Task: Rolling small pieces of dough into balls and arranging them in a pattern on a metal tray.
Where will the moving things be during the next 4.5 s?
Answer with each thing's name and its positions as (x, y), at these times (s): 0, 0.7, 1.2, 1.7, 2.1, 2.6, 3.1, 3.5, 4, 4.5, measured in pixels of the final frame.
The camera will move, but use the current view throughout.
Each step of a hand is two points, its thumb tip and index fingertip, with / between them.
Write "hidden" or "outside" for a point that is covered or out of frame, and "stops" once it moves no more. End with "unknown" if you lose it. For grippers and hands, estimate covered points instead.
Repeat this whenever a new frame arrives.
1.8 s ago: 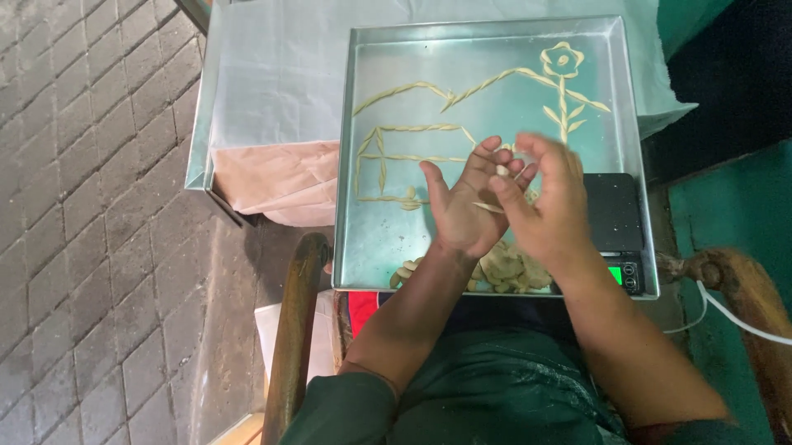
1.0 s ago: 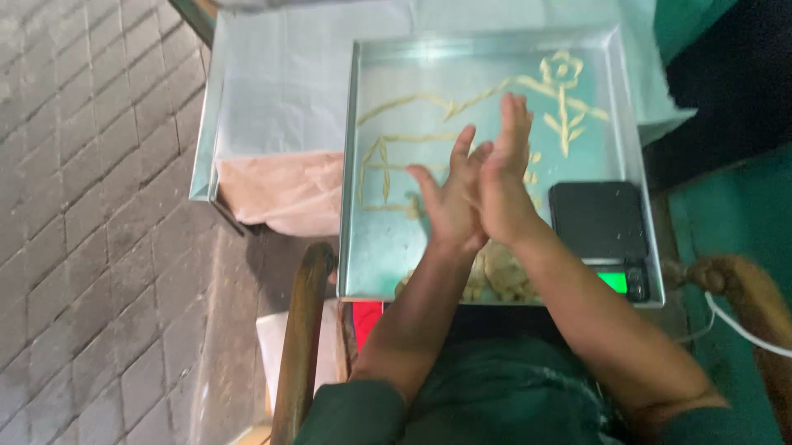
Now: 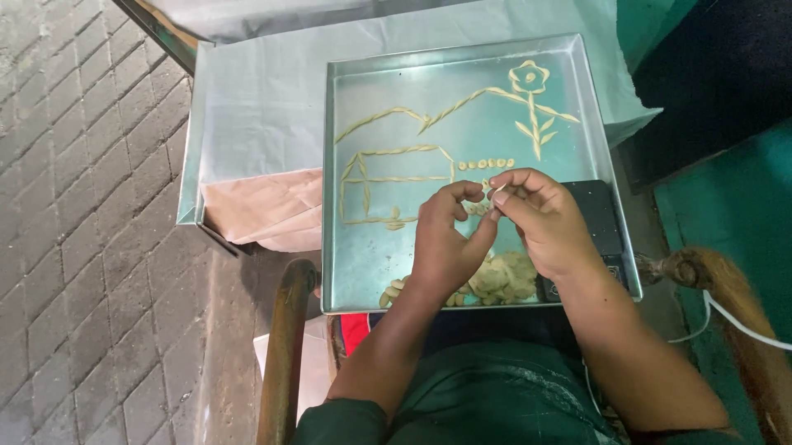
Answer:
small thin dough strip: (496, 192) (486, 199) (476, 199) (478, 196) (475, 189) (473, 192) (479, 195) stops
left hand: (493, 217)/(478, 190) (479, 206)/(478, 197) (480, 205)/(475, 198) (480, 206)/(472, 196) (473, 194)/(468, 194) stops
right hand: (494, 197)/(489, 182) (490, 209)/(487, 191) (487, 209)/(483, 193) (491, 198)/(484, 188) (476, 214)/(484, 177) (474, 205)/(479, 195) (481, 200)/(482, 192) stops

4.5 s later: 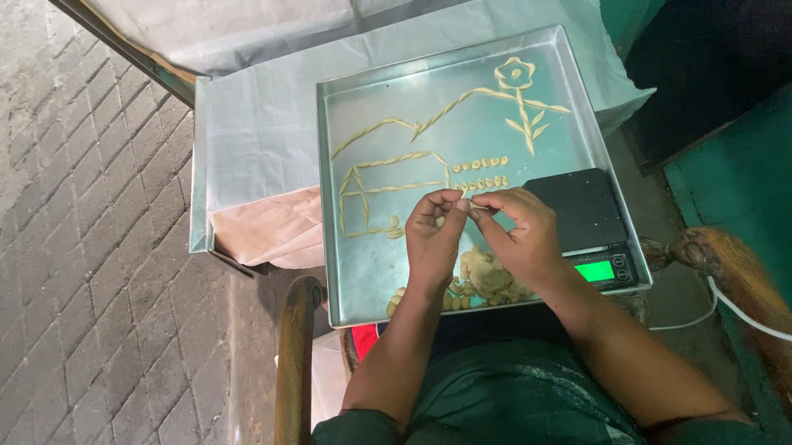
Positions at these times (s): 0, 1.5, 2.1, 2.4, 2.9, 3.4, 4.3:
small thin dough strip: (469, 198) hidden (438, 133) (439, 134) hidden hidden (438, 132)
left hand: (466, 199)/(460, 194) (442, 129)/(445, 135) (431, 133)/(438, 127) (432, 139)/(438, 135) (430, 142)/(435, 132) (430, 141)/(434, 134) (437, 143)/(441, 131)
right hand: (472, 206)/(474, 195) (529, 228)/(523, 221) (523, 237)/(519, 228) (522, 238)/(519, 229) (523, 239)/(519, 231) stops

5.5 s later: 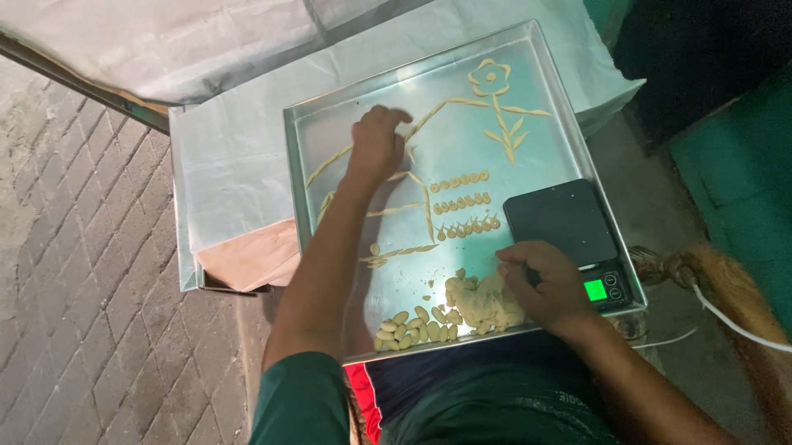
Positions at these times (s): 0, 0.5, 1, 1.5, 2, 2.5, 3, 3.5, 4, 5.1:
longer tapered dough strip: hidden hidden hidden (458, 280) hidden hidden hidden (461, 257) hidden hidden
left hand: (393, 134)/(408, 120) (512, 260)/(512, 211) (494, 284)/(492, 274) (439, 233)/(481, 211) (433, 284)/(457, 203) (433, 232)/(460, 183) (404, 246)/(455, 184) (391, 235)/(467, 179) (407, 243)/(467, 190) (403, 246)/(448, 192)
right hand: (505, 268)/(499, 257) (511, 267)/(506, 253) (491, 293)/(482, 284) (457, 293)/(453, 279) (501, 281)/(508, 197) (469, 295)/(501, 190) (430, 260)/(445, 190) (510, 228)/(491, 145) (439, 262)/(472, 175) (429, 276)/(434, 203)

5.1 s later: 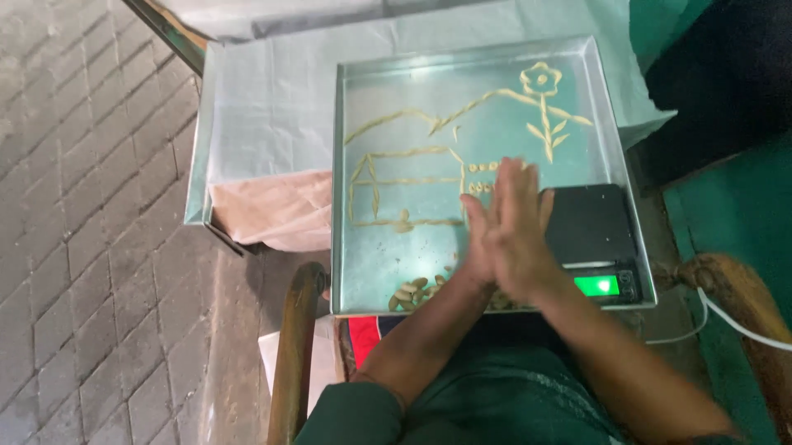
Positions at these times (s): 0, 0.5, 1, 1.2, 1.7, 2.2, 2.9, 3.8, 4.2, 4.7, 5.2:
longer tapered dough strip: hidden hidden (506, 231) (505, 232) (503, 233) (501, 234) (535, 217) stops
left hand: (468, 201)/(514, 163) (471, 199)/(512, 157) (453, 199)/(518, 164) (450, 191)/(518, 153) (457, 191)/(525, 159) (434, 199)/(504, 162) (535, 223)/(537, 203) (524, 218)/(524, 206) (532, 223)/(532, 209) (536, 228)/(532, 214) (530, 224)/(527, 213)
right hand: (494, 229)/(502, 168) (497, 222)/(501, 162) (530, 204)/(527, 149) (529, 207)/(526, 152) (535, 204)/(526, 151) (502, 249)/(511, 225) (542, 227)/(542, 217) (544, 223)/(545, 213) (548, 224)/(546, 213) (546, 224)/(551, 213) (543, 228)/(547, 220)

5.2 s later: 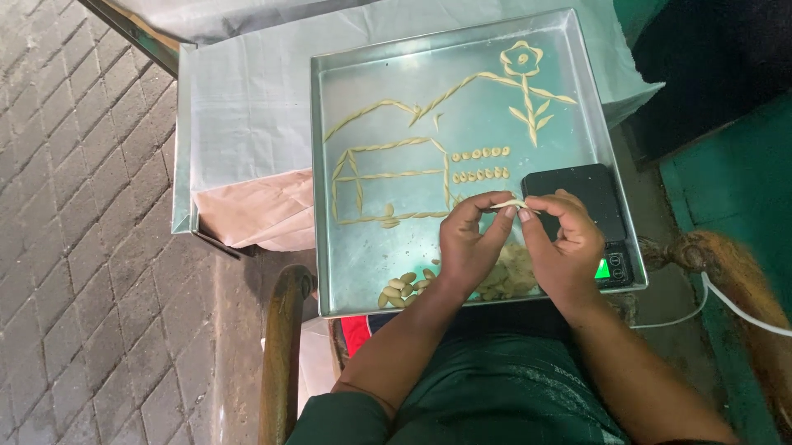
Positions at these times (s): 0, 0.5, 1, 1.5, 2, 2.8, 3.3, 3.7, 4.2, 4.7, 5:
longer tapered dough strip: (512, 203) (515, 202) (512, 201) (512, 202) (468, 136) (439, 119) stops
left hand: (509, 209)/(505, 197) (506, 207)/(507, 194) (501, 205)/(503, 192) (505, 205)/(506, 192) (447, 184)/(444, 166) (417, 127)/(417, 123) (416, 123)/(417, 126) (420, 121)/(423, 129) (419, 123)/(424, 130) (427, 123)/(424, 128) (433, 126)/(426, 129)
right hand: (523, 212)/(527, 203) (520, 216)/(523, 202) (519, 220)/(520, 208) (514, 213)/(517, 205) (479, 142)/(483, 134) (448, 122)/(445, 123) (455, 122)/(449, 120) (444, 120)/(447, 116) stops

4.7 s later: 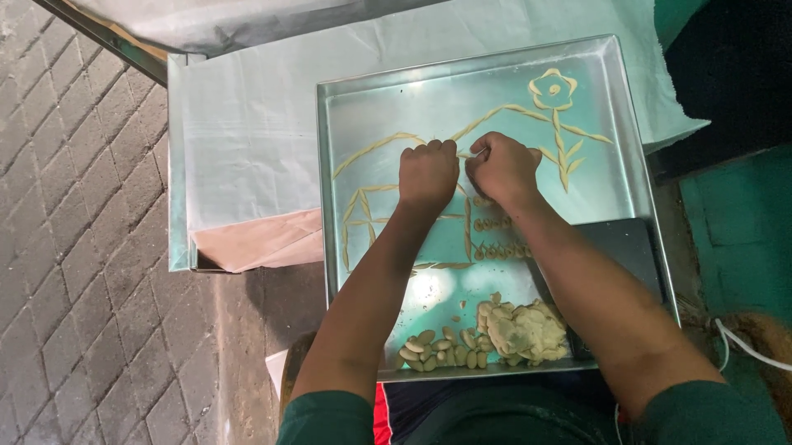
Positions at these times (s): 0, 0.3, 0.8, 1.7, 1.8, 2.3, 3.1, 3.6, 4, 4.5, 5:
left hand: (448, 160)/(444, 166) (454, 163)/(446, 166) (454, 166)/(449, 166) (446, 166)/(449, 170) (445, 167)/(450, 170) (443, 169)/(451, 170) (450, 168)/(453, 166) (445, 165)/(449, 161) (445, 166)/(451, 164) (449, 174)/(462, 157) (449, 174)/(461, 159)

